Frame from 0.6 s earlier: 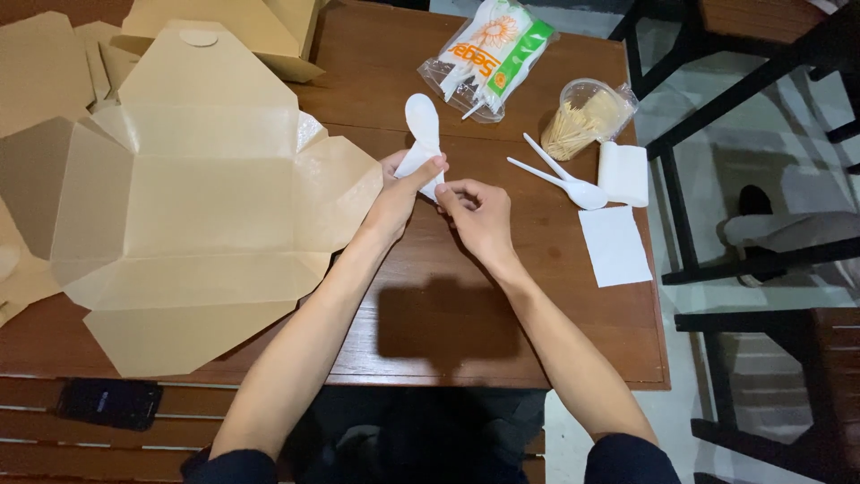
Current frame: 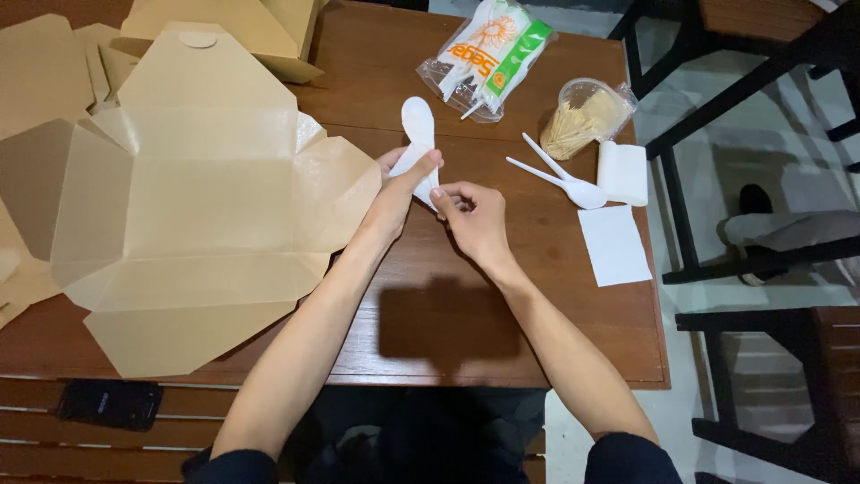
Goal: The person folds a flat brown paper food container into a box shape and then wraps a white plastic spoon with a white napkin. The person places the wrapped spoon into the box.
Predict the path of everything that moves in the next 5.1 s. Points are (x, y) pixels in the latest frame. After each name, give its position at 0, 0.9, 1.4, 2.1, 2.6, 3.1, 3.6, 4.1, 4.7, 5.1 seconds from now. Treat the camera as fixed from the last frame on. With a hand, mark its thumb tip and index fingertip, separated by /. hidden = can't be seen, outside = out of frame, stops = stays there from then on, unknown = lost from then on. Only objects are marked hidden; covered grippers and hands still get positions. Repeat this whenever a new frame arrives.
white plastic spoon: (422, 140) (407, 151) (416, 143) (418, 134) (411, 130) (418, 125) (412, 128) stops
left hand: (441, 152)/(430, 151) (423, 142)/(414, 147) (432, 139)/(424, 140) (442, 150)/(433, 152) (436, 141)/(425, 143) (444, 149)/(436, 148) (423, 137)/(425, 142) (425, 142)/(421, 141) (427, 146)/(424, 135) (422, 152)/(423, 132)

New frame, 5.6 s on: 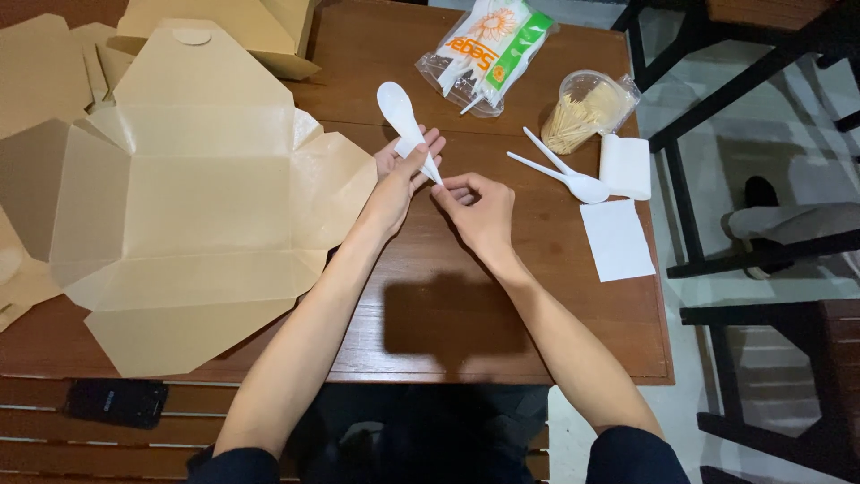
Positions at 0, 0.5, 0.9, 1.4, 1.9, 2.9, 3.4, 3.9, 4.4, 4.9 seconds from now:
white plastic spoon: (408, 128) (419, 129) (425, 125) (421, 127) (411, 134) (400, 143) (400, 141) (417, 132) (425, 126) (414, 132)
left hand: (429, 147)/(424, 127) (436, 150)/(437, 129) (449, 157)/(453, 156) (444, 148)/(449, 151) (425, 134)/(438, 135) (398, 127)/(419, 125) (400, 126)/(415, 122) (443, 147)/(442, 141) (451, 156)/(445, 147) (434, 152)/(437, 148)
right hand: (435, 190)/(441, 182) (439, 185)/(438, 184) (441, 184)/(438, 186) (436, 186)/(435, 187) (432, 190)/(432, 191) (428, 196)/(427, 199) (430, 194)/(429, 198) (439, 184)/(438, 187) (442, 181)/(441, 184) (437, 185)/(436, 193)

